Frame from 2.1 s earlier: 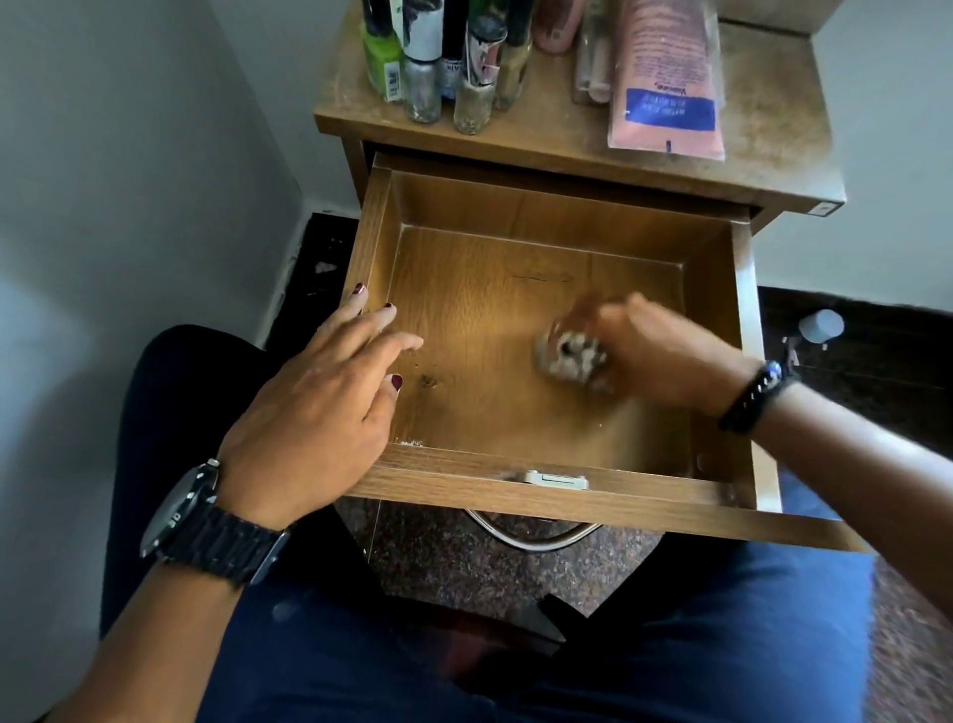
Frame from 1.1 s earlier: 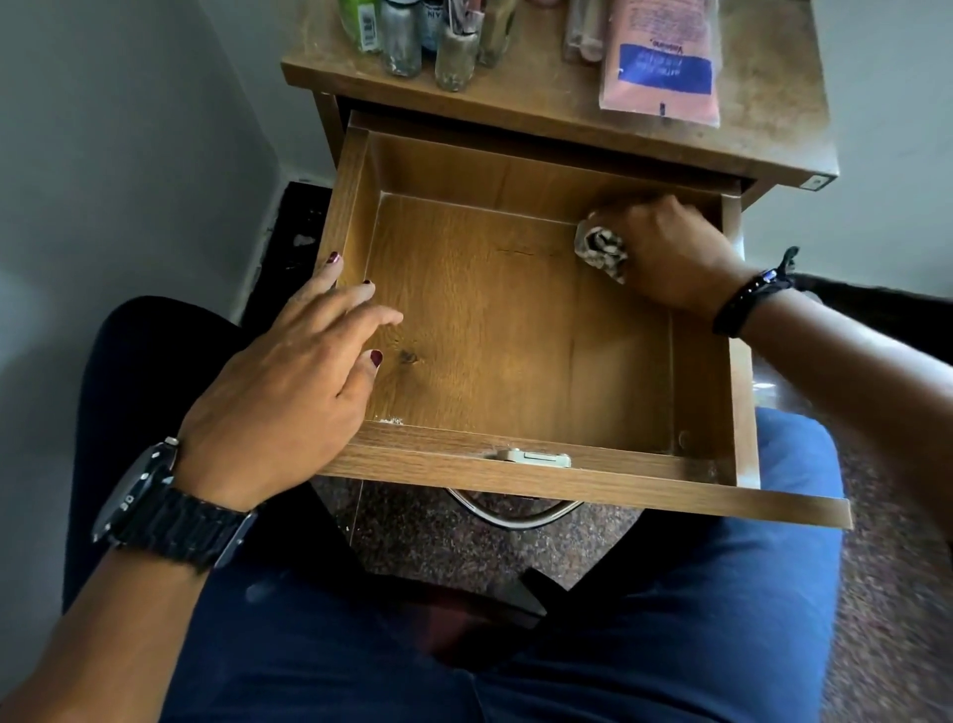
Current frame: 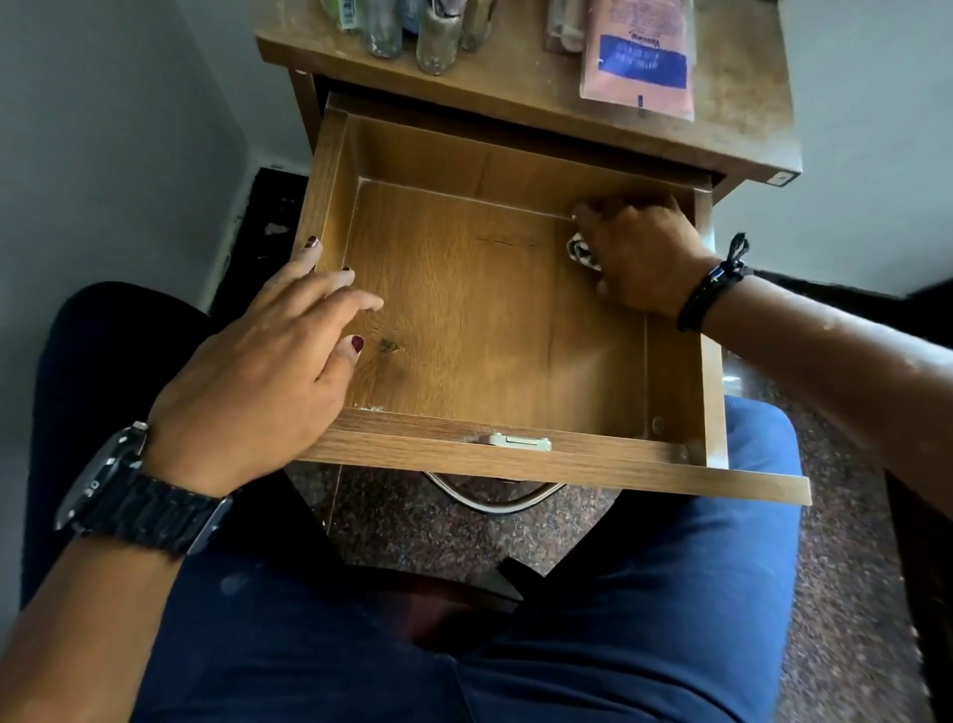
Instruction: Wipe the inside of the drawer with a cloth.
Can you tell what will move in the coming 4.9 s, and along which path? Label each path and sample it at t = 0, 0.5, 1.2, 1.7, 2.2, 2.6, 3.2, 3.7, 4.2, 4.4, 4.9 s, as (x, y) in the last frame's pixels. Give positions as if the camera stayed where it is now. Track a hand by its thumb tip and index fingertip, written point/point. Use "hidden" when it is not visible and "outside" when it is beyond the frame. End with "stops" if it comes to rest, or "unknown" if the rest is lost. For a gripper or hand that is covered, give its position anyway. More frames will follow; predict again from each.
checked cloth: (585, 250) (587, 269) (665, 349) (666, 231) (606, 244) (591, 231) (355, 212) (457, 233) (369, 210) (374, 228) (363, 379)
left hand: (358, 328)/(390, 288) (344, 325)/(378, 285) (344, 326)/(377, 273) (345, 329)/(378, 282) (312, 301)/(307, 213) (304, 300)/(282, 246) (304, 301)/(279, 235) (302, 294)/(278, 230) (271, 285)/(287, 229) (273, 294)/(284, 238) (276, 299)/(294, 255)
right hand: (602, 266)/(580, 204) (606, 290)/(576, 221) (652, 361)/(625, 333) (618, 301)/(623, 309) (626, 243)/(623, 256) (626, 225)/(624, 222) (369, 217)/(364, 152) (475, 236)/(464, 185) (383, 222)/(365, 148) (387, 241)/(362, 202) (363, 391)/(336, 372)

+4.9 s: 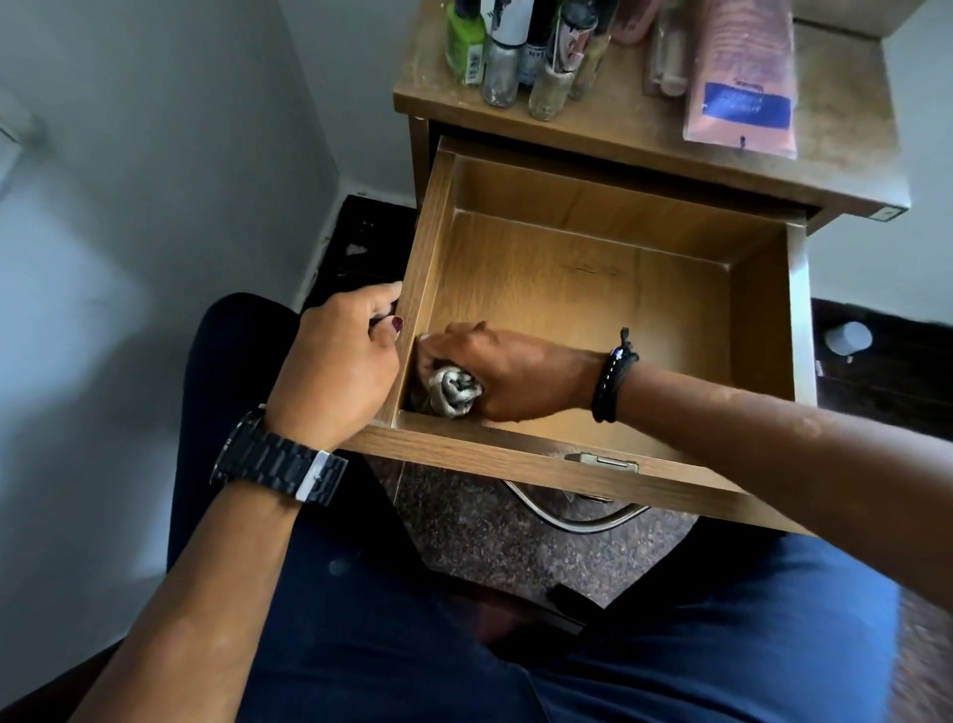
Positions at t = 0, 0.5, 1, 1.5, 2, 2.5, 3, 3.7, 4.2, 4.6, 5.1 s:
checked cloth: (453, 391) (685, 296) (705, 414) (721, 443) (656, 427) (513, 313) (447, 388) (625, 423) (718, 440) (709, 433) (647, 414)
left hand: (389, 314)/(404, 276) (416, 311)/(410, 271) (442, 322)/(402, 266) (438, 321)/(401, 264) (431, 319)/(404, 258) (412, 311)/(407, 250) (403, 319)/(410, 258) (407, 314)/(411, 251) (424, 319)/(431, 253) (418, 307)/(425, 241) (414, 299)/(416, 240)
right hand: (452, 402)/(429, 383) (680, 292)/(683, 276) (699, 403)/(682, 398) (718, 441)/(701, 442) (609, 425)/(593, 400) (497, 317)/(494, 274) (458, 404)/(423, 377) (624, 418)/(555, 402) (701, 433)/(644, 421) (699, 432)/(635, 387) (625, 423)/(577, 383)

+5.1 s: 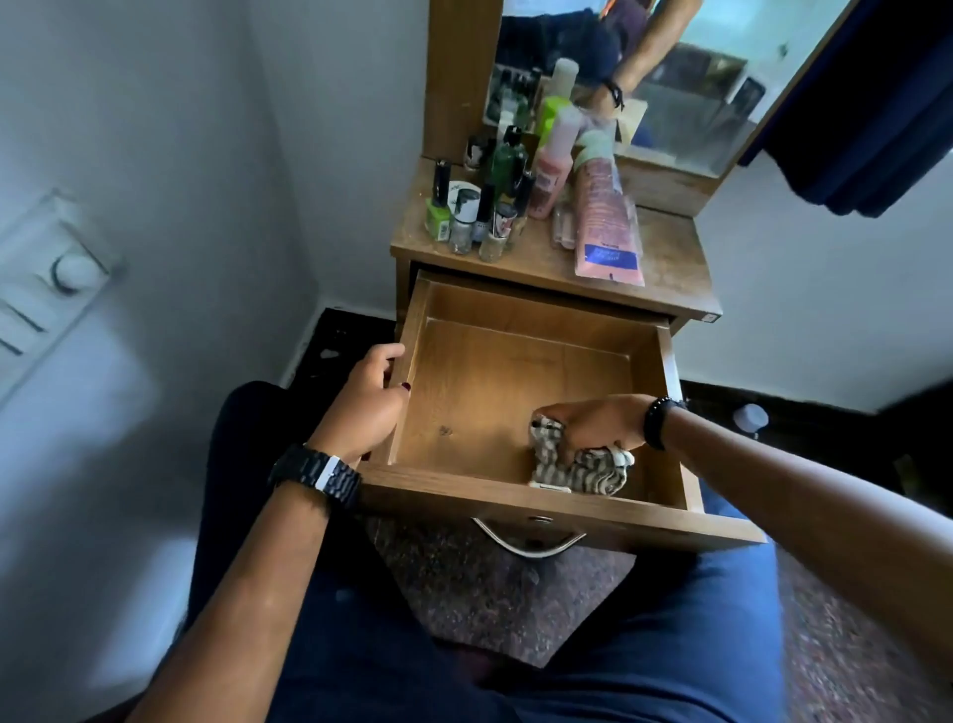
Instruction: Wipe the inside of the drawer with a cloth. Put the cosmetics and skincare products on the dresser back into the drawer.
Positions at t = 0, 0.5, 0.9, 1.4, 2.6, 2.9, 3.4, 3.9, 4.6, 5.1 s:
checked cloth: (578, 459) (472, 424) (574, 370) (731, 325) (715, 245) (685, 231) (688, 242) stops
pink tube with blue label: (605, 216) (605, 216) (605, 216) (605, 216) (605, 216) (605, 216) (605, 216) (609, 208) (681, 321) (637, 404)
left hand: (404, 378)/(405, 338) (396, 363)/(393, 340) (458, 335)/(452, 305) (692, 330)/(658, 320) (702, 244)/(722, 209) (678, 223)/(695, 196) (680, 230)/(691, 194) (596, 257)/(575, 210) (648, 342)/(613, 270) (591, 431)/(599, 413)
right hand: (563, 468)/(526, 441) (457, 428)/(440, 420) (570, 359)/(552, 352) (763, 292)/(736, 285) (754, 259)/(740, 245) (716, 248)/(705, 223) (719, 245)/(718, 231) (627, 245)/(631, 242) (716, 360)/(704, 333) (645, 436)/(640, 420)

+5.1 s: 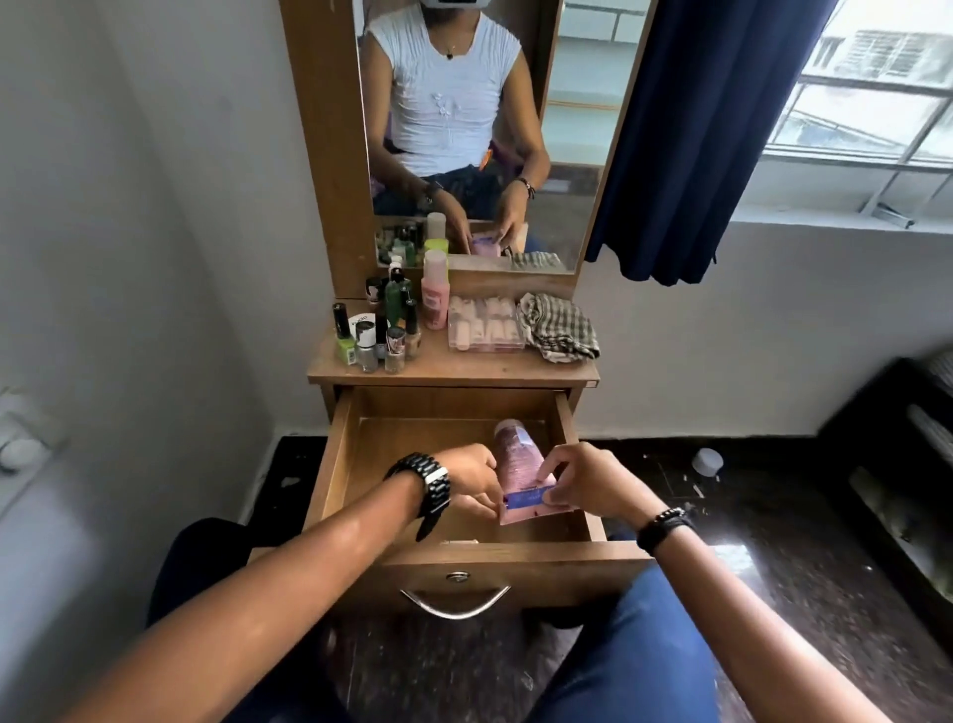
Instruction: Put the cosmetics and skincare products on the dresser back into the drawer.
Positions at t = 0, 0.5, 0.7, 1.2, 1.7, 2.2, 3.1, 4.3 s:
clear plastic box of false nails: (485, 323) (485, 323) (485, 323) (485, 323) (486, 328) (492, 353) (468, 445) (463, 441)
left hand: (500, 504)/(509, 486) (514, 501)/(522, 506) (509, 503)/(524, 507) (473, 369)/(478, 339) (474, 377)/(473, 340) (461, 379)/(453, 364) (445, 450)/(447, 454) (427, 397)/(431, 382)
right hand: (548, 498)/(540, 484) (541, 489)/(542, 482) (550, 491)/(547, 485) (521, 368)/(511, 348) (512, 384)/(502, 366) (512, 385)/(519, 369) (499, 467)/(501, 462) (473, 416)/(470, 410)

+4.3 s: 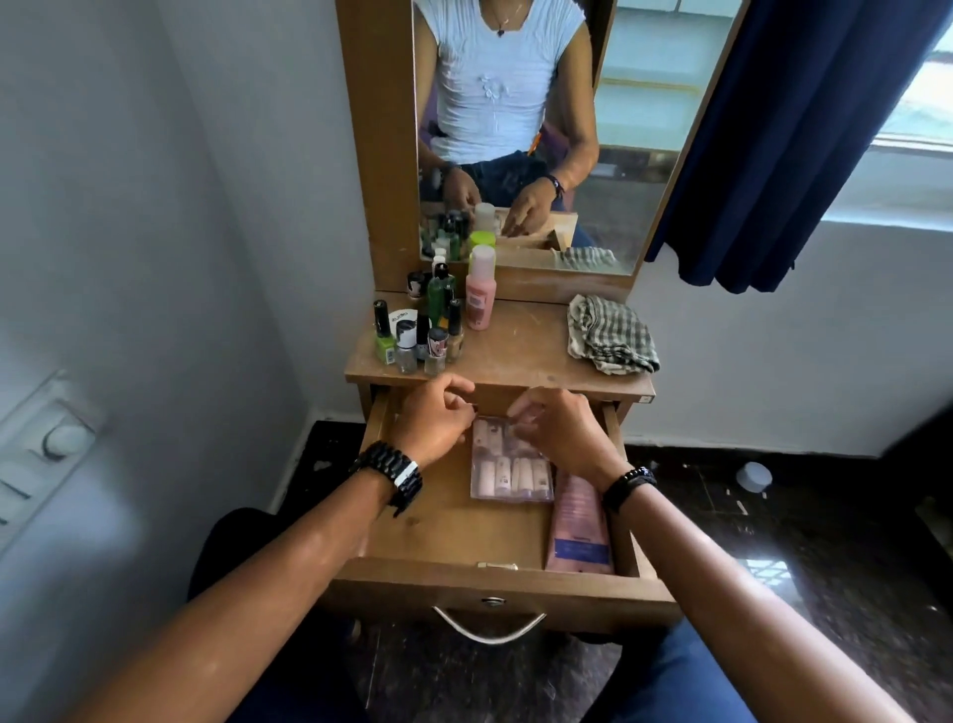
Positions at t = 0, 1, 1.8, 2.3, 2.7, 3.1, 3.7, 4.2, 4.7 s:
silver nail polish with silver cap: (407, 347) (404, 358) (398, 416) stops
glitter nail polish with patterned cap: (436, 352) (451, 366) (417, 421) (418, 412) stops
lime green nail polish: (384, 340) (384, 340) (384, 340) (384, 340) (384, 340) (384, 340) (381, 376) (391, 445) (394, 444)
pale blue nail polish with black cap: (421, 340) (421, 340) (421, 340) (421, 340) (421, 340) (421, 340) (432, 354) (419, 436) (415, 434)
left hand: (469, 407)/(474, 390) (418, 358)/(397, 340) (401, 411)/(407, 392) (394, 406)/(399, 407) (391, 401)/(388, 385) (377, 319)/(358, 279) (383, 351)/(372, 331) (396, 428)/(398, 415) (396, 426)/(399, 407)
right hand: (516, 429)/(514, 422) (445, 356)/(454, 345) (418, 425)/(412, 406) (421, 411)/(414, 410) (444, 400)/(435, 396) (432, 323)/(431, 289) (433, 347)/(429, 329) (424, 425)/(420, 425) (423, 425)/(415, 414)

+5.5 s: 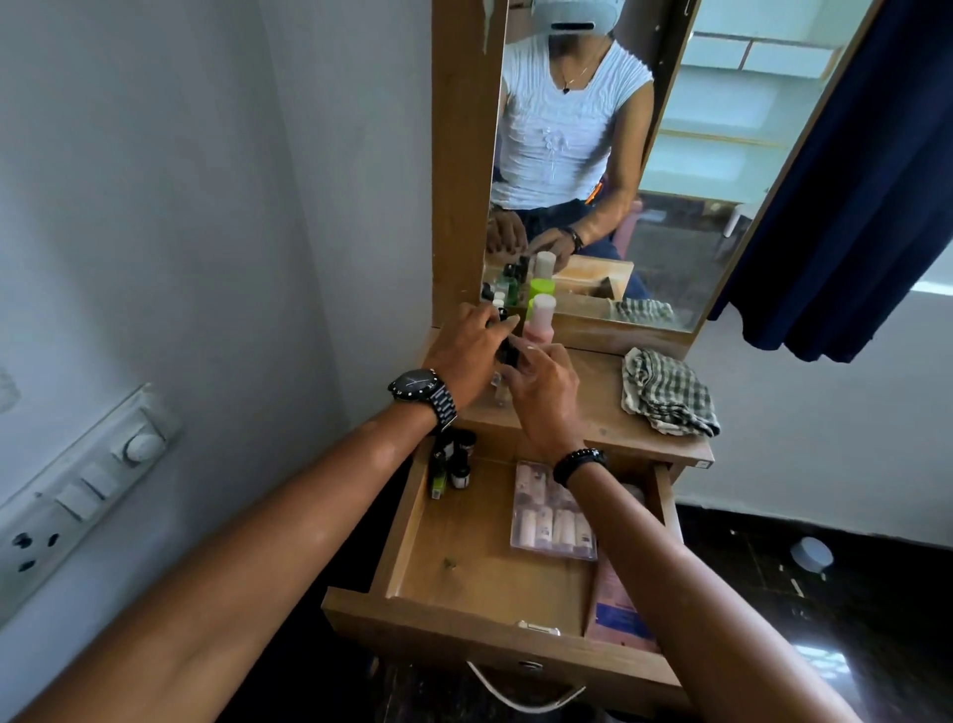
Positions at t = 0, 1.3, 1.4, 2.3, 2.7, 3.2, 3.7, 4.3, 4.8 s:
pale gold nail polish with black cap: (503, 376) (459, 498) stops
yellow gold nail polish with black cap: (493, 335) (425, 505) (427, 506) (430, 503) (430, 503) (430, 503) (430, 503) (430, 503) hidden
green bottle with black cap: (496, 339) (496, 339) (496, 339) (496, 339) (496, 339) (494, 347) (494, 333) (480, 497) (471, 526)
small nail polish with wide black cap: (473, 327) (473, 327) (473, 327) (473, 327) (473, 327) (477, 324) (462, 311) (438, 483) (421, 519)
left hand: (491, 337)/(514, 306) (433, 497)/(435, 455) (432, 498)/(436, 456) (442, 442)/(443, 389) (466, 330)/(471, 303) (477, 321)/(479, 317) (468, 303)/(463, 288) (449, 480)/(444, 439) (431, 528)/(437, 484)
right hand: (508, 367)/(513, 336) (464, 484)/(464, 466) (461, 485)/(459, 469) (495, 429)/(492, 412) (501, 335)/(504, 309) (499, 324)/(503, 319) (505, 315)/(511, 310) (488, 478)/(492, 467) (476, 505)/(481, 499)

